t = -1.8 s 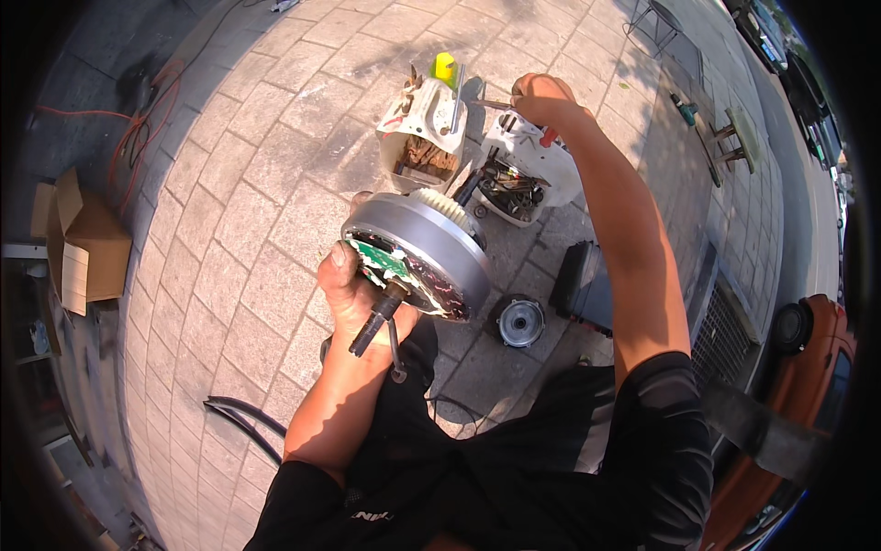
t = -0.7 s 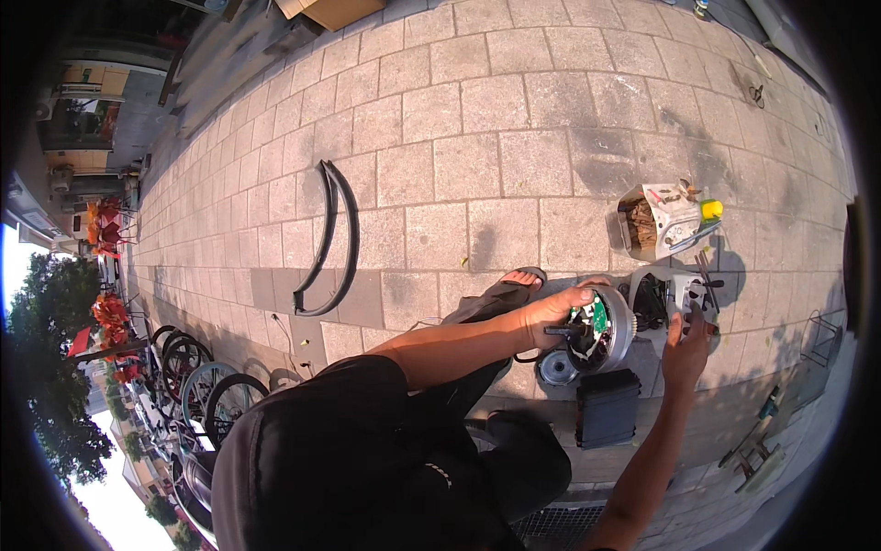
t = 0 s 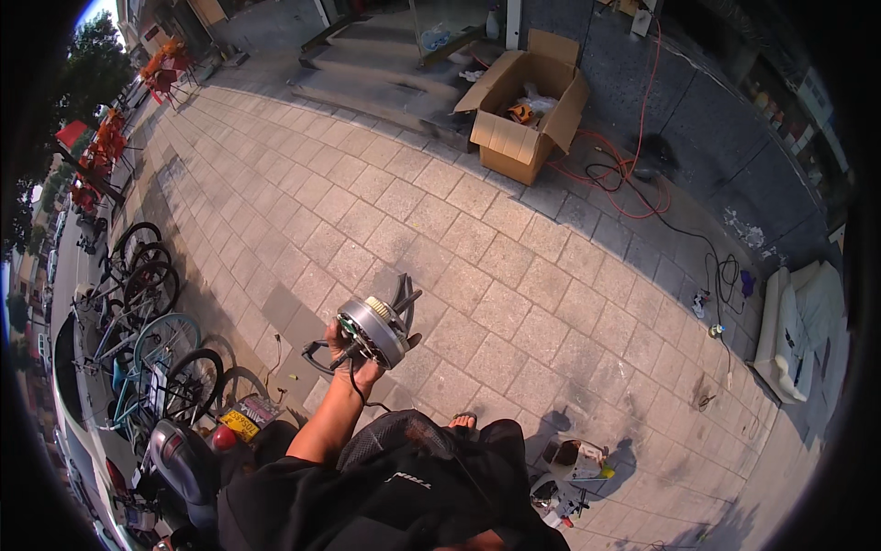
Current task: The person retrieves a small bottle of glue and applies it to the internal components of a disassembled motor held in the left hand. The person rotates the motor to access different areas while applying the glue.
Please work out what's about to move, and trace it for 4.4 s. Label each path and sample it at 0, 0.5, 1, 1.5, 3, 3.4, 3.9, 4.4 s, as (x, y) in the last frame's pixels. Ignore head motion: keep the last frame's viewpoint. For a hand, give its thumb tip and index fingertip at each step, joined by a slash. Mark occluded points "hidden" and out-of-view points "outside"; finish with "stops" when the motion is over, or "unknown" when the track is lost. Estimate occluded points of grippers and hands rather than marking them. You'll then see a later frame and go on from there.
silver hub motor core with axle and green circuit board: (373, 332) (274, 239) (287, 134) (304, 43) outside outside outside outside
left hand: (330, 324)/(364, 302) (243, 250)/(255, 232) (267, 139)/(272, 133) (289, 44)/(304, 41) outside outside outside outside
right hand: (532, 468)/(532, 469) (580, 306)/(583, 313) (524, 156)/(531, 160) (432, 71)/(439, 74) outside outside outside outside

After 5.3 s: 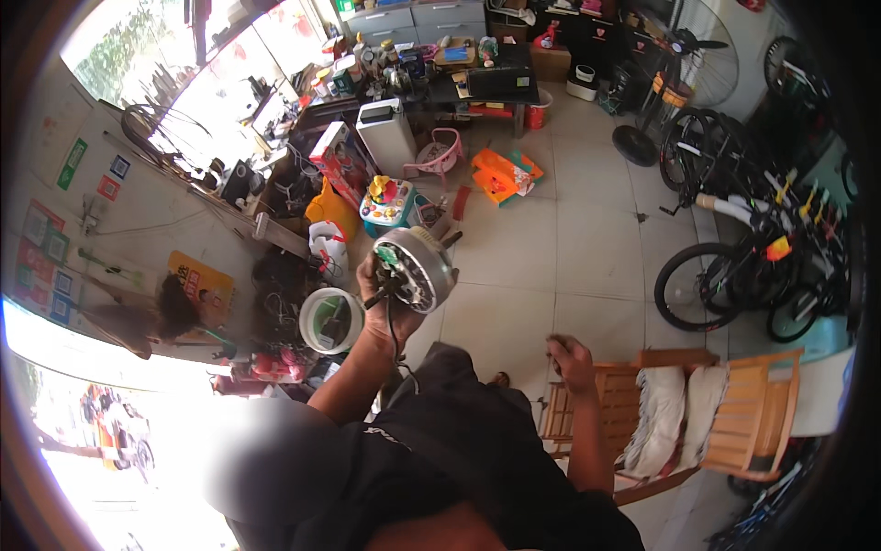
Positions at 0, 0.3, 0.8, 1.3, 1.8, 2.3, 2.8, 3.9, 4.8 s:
silver hub motor core with axle and green circuit board: (413, 269) (446, 183) (504, 80) (519, 58) (511, 52) (512, 48) (495, 67) (495, 66) (547, 35)
black-framed eyeglasses with orange tips: hidden hidden hidden hidden hidden hidden hidden (421, 43) (517, 4)
left hand: (364, 256)/(411, 232) (409, 175)/(438, 163) (480, 70)/(496, 70) (502, 49)/(504, 54) (497, 47)/(491, 52) (507, 44)/(498, 52) (491, 65)/(484, 77) (492, 64)/(484, 76) (542, 33)/(532, 38)
right hand: (557, 349)/(552, 346) (565, 252)/(564, 256) (619, 288)/(620, 291) (622, 119)/(624, 123) (583, 79)/(586, 82) (472, 46)/(473, 47) (425, 66)/(425, 67) (426, 41)/(427, 40) outside

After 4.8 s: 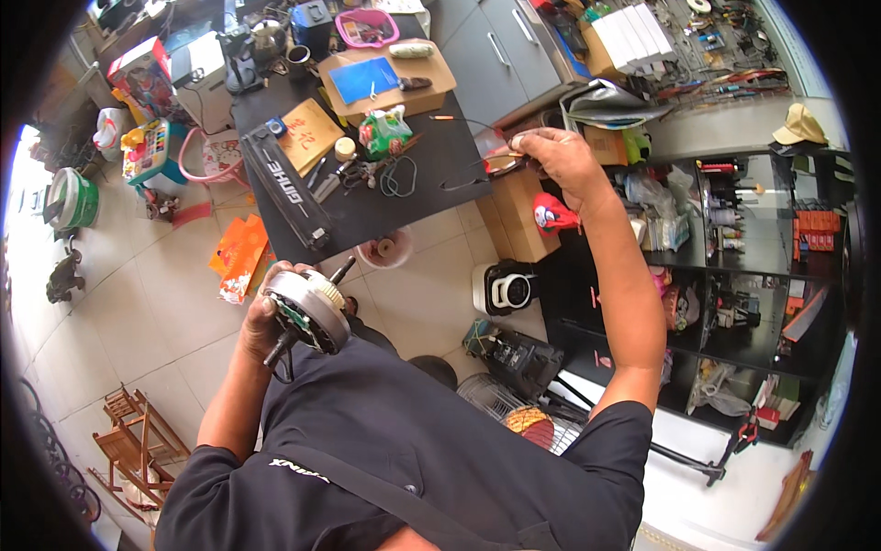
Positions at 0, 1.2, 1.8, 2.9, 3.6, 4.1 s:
silver hub motor core with axle and green circuit board: (308, 310) (292, 289) (294, 281) (283, 254) (283, 230) (331, 242)
black-framed eyeglasses with orange tips: (493, 160) (499, 249) (470, 254) (365, 283) (463, 273) (555, 389)
left hand: (267, 306)/(292, 266) (253, 278)/(283, 248) (254, 268)/(284, 242) (232, 228)/(279, 209) (232, 209)/(286, 194) (292, 212)/(332, 200)
right hand: (518, 140)/(512, 146) (497, 226)/(500, 234) (499, 256)/(497, 262) (404, 273)/(402, 272) (506, 293)/(520, 275) (676, 423)/(678, 393)

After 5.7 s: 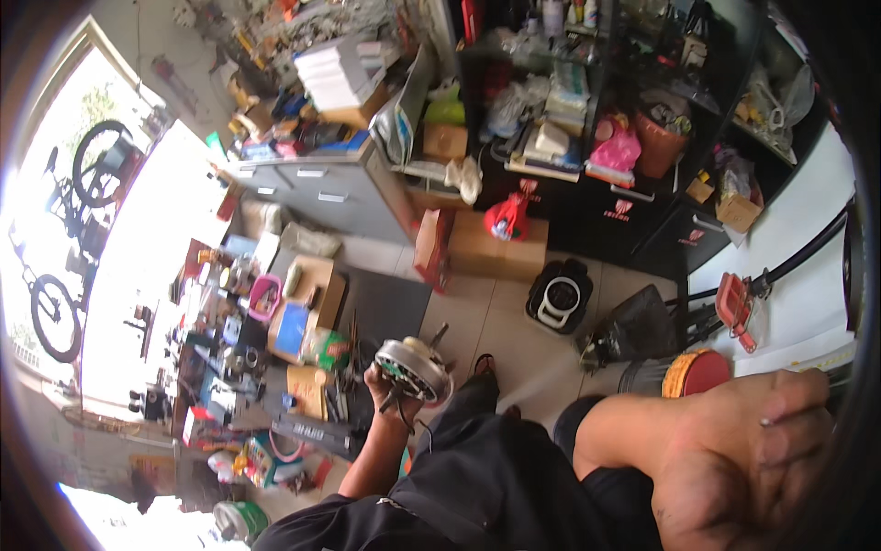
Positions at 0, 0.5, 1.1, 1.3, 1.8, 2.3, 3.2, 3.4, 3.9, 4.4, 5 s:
silver hub motor core with axle and green circuit board: (412, 371) (422, 238) (399, 211) (399, 212) (388, 230) (371, 331) (391, 317) (395, 323) (401, 322) (398, 316) (391, 313)
small white glue bottle with yellow tethered cap: hidden outside (585, 10) (571, 22) (522, 66) (372, 163) (368, 272) (373, 296) (377, 300) (374, 296) (367, 292)
left hand: (369, 369)/(406, 343) (389, 230)/(428, 217) (361, 217)/(385, 201) (371, 211)/(389, 202) (366, 238)/(367, 235) (357, 346)/(349, 342) (401, 311)/(383, 322) (405, 317)/(388, 327) (397, 325)/(390, 333) (395, 314)/(385, 324) (393, 303)/(381, 320)

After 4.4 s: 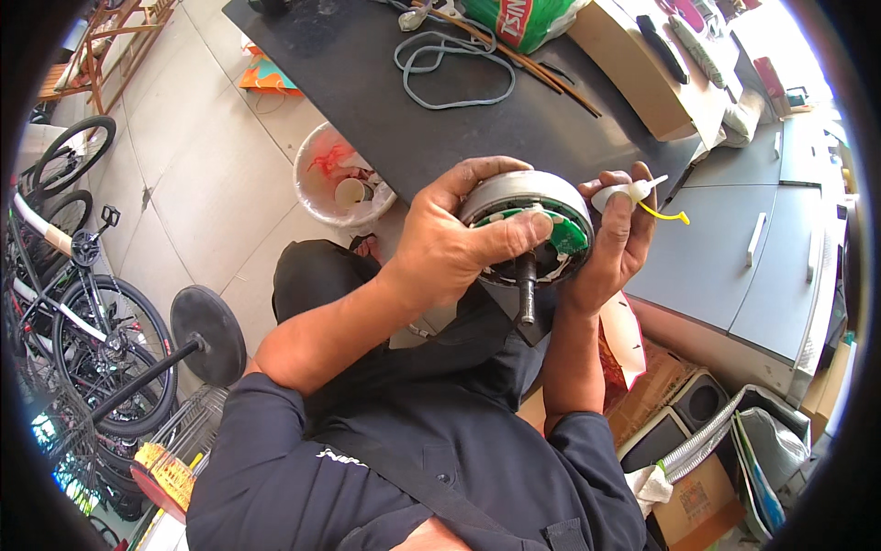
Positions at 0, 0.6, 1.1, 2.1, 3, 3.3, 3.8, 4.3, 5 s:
silver hub motor core with axle and green circuit board: (527, 227) (569, 255) hidden hidden hidden hidden hidden hidden hidden
small white glue bottle with yellow tethered cap: (622, 196) (696, 204) hidden hidden hidden hidden hidden hidden hidden
left hand: (537, 227)/(527, 172) (612, 309)/(561, 174) unknown
right hand: (626, 201)/(637, 165) (683, 224)/(690, 177) unknown

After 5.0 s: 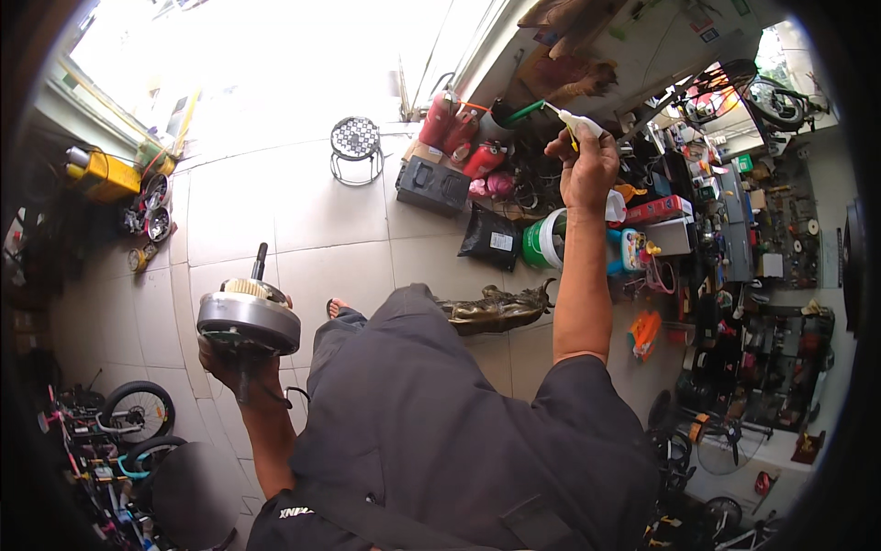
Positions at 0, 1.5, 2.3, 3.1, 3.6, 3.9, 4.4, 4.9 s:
silver hub motor core with axle and green circuit board: (249, 320) (268, 87) (234, 35) (208, 8) outside outside stops
small white glue bottle with yellow tethered cap: (580, 127) (324, 50) (267, 17) outside outside outside stops
left hand: (193, 339)/(215, 294) (266, 73)/(271, 83) (237, 26)/(233, 40) (215, 1)/(207, 11) outside outside outside outside
right hand: (584, 125)/(579, 121) (337, 42)/(324, 46) (276, 9)/(265, 20) outside outside outside outside outside

